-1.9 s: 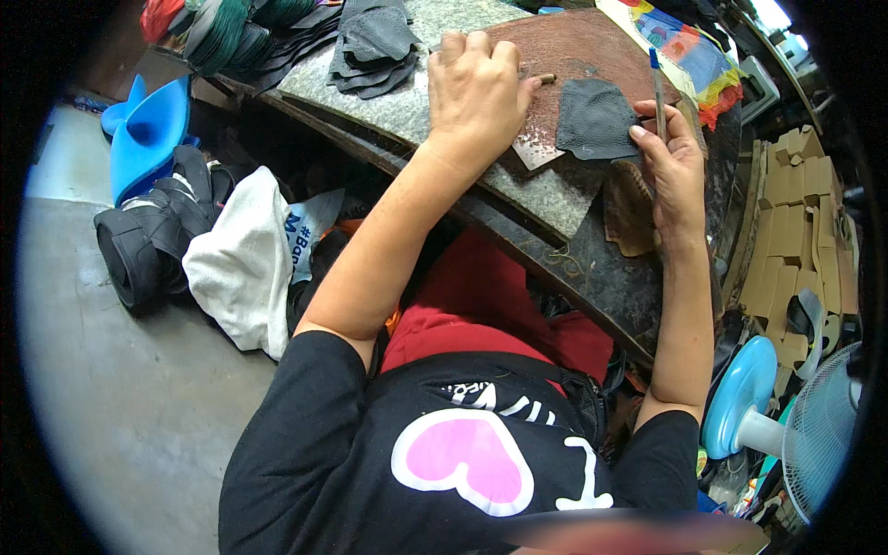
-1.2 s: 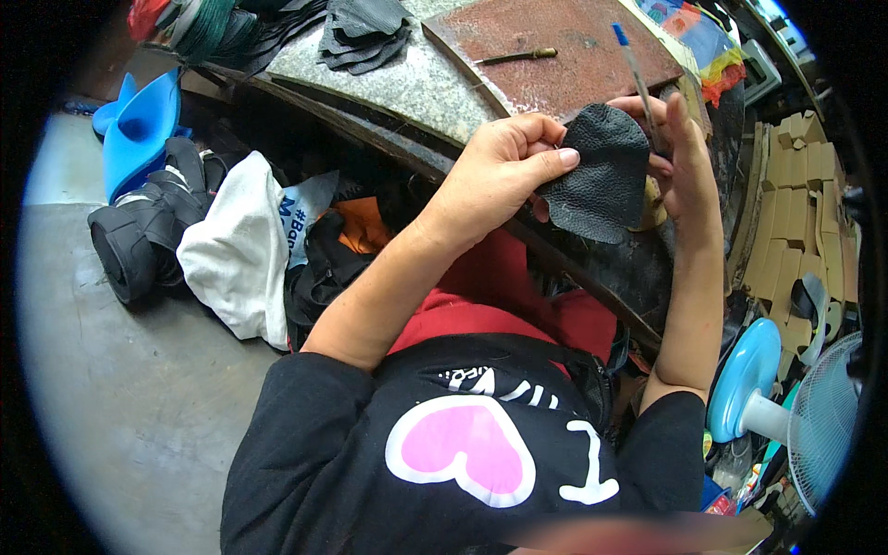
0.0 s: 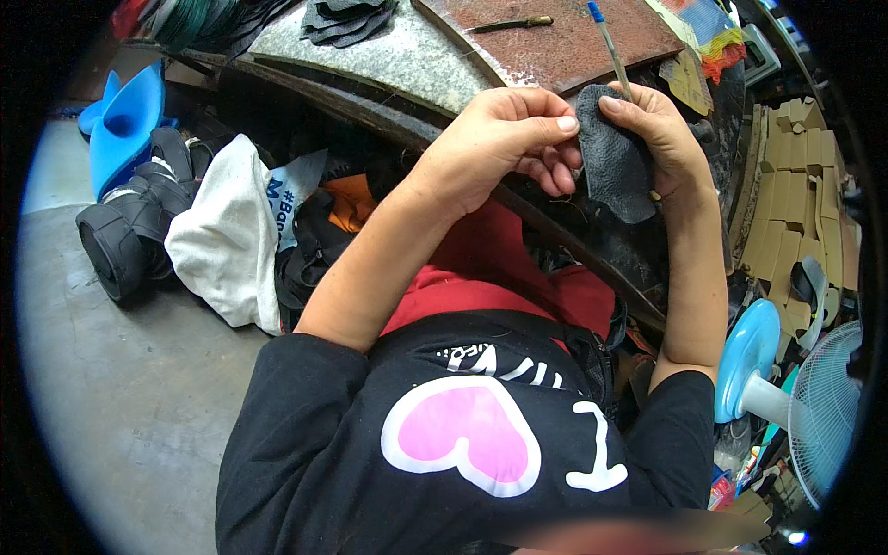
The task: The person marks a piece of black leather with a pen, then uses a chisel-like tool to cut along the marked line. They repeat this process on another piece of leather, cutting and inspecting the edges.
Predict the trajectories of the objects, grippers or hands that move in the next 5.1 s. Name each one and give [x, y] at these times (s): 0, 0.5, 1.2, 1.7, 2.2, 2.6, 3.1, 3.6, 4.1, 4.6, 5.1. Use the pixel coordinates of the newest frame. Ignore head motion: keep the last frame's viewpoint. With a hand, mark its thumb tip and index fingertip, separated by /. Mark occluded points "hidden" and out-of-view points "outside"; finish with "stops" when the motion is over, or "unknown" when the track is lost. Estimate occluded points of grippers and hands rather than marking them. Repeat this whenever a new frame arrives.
black leather piece: [615, 155] [625, 150] [619, 150] [626, 141] stops
ballpoint pen with blue cap: [612, 50] [626, 49] [620, 52] [631, 46] [626, 47] [635, 45] stops
left hand: [571, 118]/[576, 130] [577, 124]/[580, 137] [580, 135]/[578, 141] [582, 137]/[585, 143] [579, 147]/[582, 146] [580, 138]/[581, 145] [581, 133]/[584, 148] [580, 143]/[582, 156] [587, 160]/[586, 156] stops
right hand: [600, 101]/[588, 104] [607, 94]/[594, 98] [602, 93]/[590, 99] [608, 88]/[598, 88] stops

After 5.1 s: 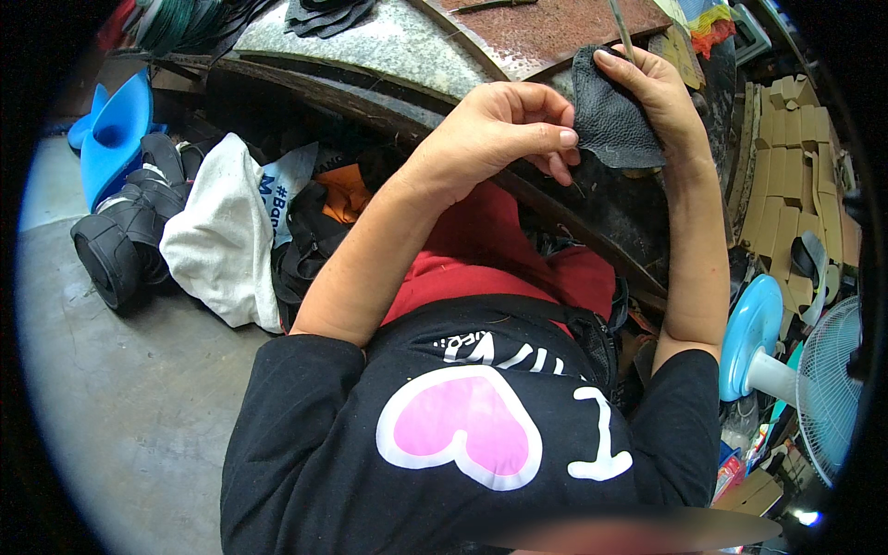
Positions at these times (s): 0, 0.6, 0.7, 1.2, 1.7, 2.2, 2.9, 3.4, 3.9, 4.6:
left hand: [575, 134]/[575, 131] [569, 132]/[574, 132] [571, 133]/[576, 132] [570, 134]/[574, 137] [566, 125]/[574, 130] [568, 130]/[574, 134] [564, 110]/[572, 122] [557, 102]/[568, 122] [561, 98]/[570, 120] [568, 103]/[576, 123]

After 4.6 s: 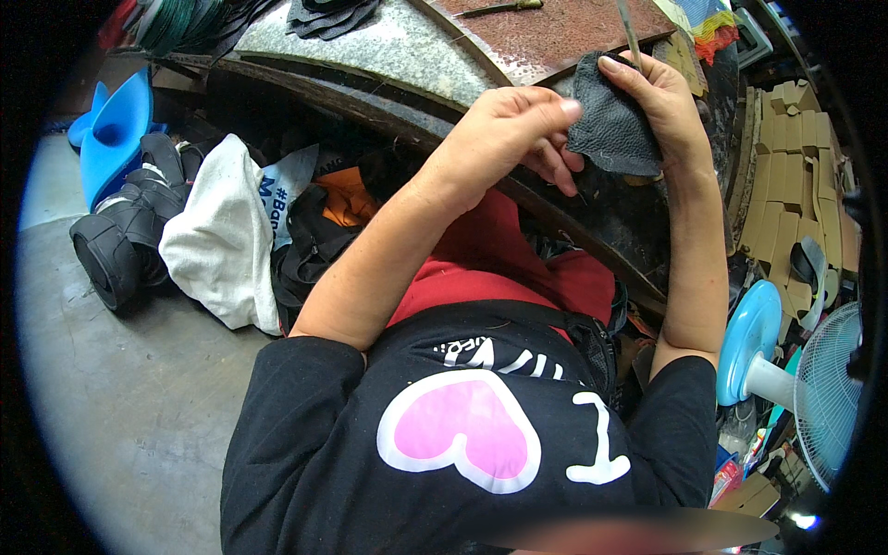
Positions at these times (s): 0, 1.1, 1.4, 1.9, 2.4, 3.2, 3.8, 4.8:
black leather piece: [610, 119] [598, 119] [591, 120] [594, 121] [585, 119] [591, 124] stops
ballpoint pen with blue cap: [629, 26] [608, 41] [689, 40] [708, 158] [662, 140] [664, 131] [721, 114] [642, 87]
cobbler's hammer with wooden handle: hidden hidden [672, 128] [697, 158] [630, 165] [637, 161] [678, 140] [631, 124]
left hand: [572, 111]/[580, 130] [556, 145]/[564, 129] [561, 191]/[579, 171] [553, 171]/[565, 158] [545, 193]/[551, 187] [502, 95]/[498, 87] [518, 85]/[511, 64] [571, 164]/[580, 149]
right hand: [602, 64]/[591, 66] [589, 73]/[590, 75] [683, 69]/[668, 56] [704, 169]/[719, 156] [642, 188]/[643, 162] [647, 174]/[649, 157] [681, 155]/[681, 142] [637, 130]/[651, 129]

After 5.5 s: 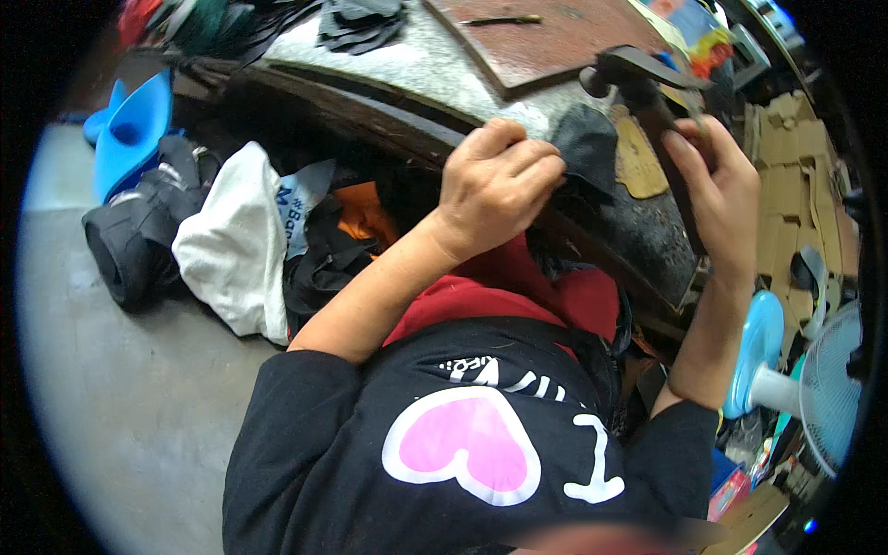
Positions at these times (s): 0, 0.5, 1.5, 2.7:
ballpoint pen with blue cap: [683, 92] [676, 125] [670, 107] [724, 129]
cobbler's hammer with wooden handle: [655, 122] [649, 143] [640, 139] [681, 138]
right hand: [673, 140]/[678, 133] [666, 158]/[668, 162] [647, 150]/[657, 151] [696, 148]/[692, 147]

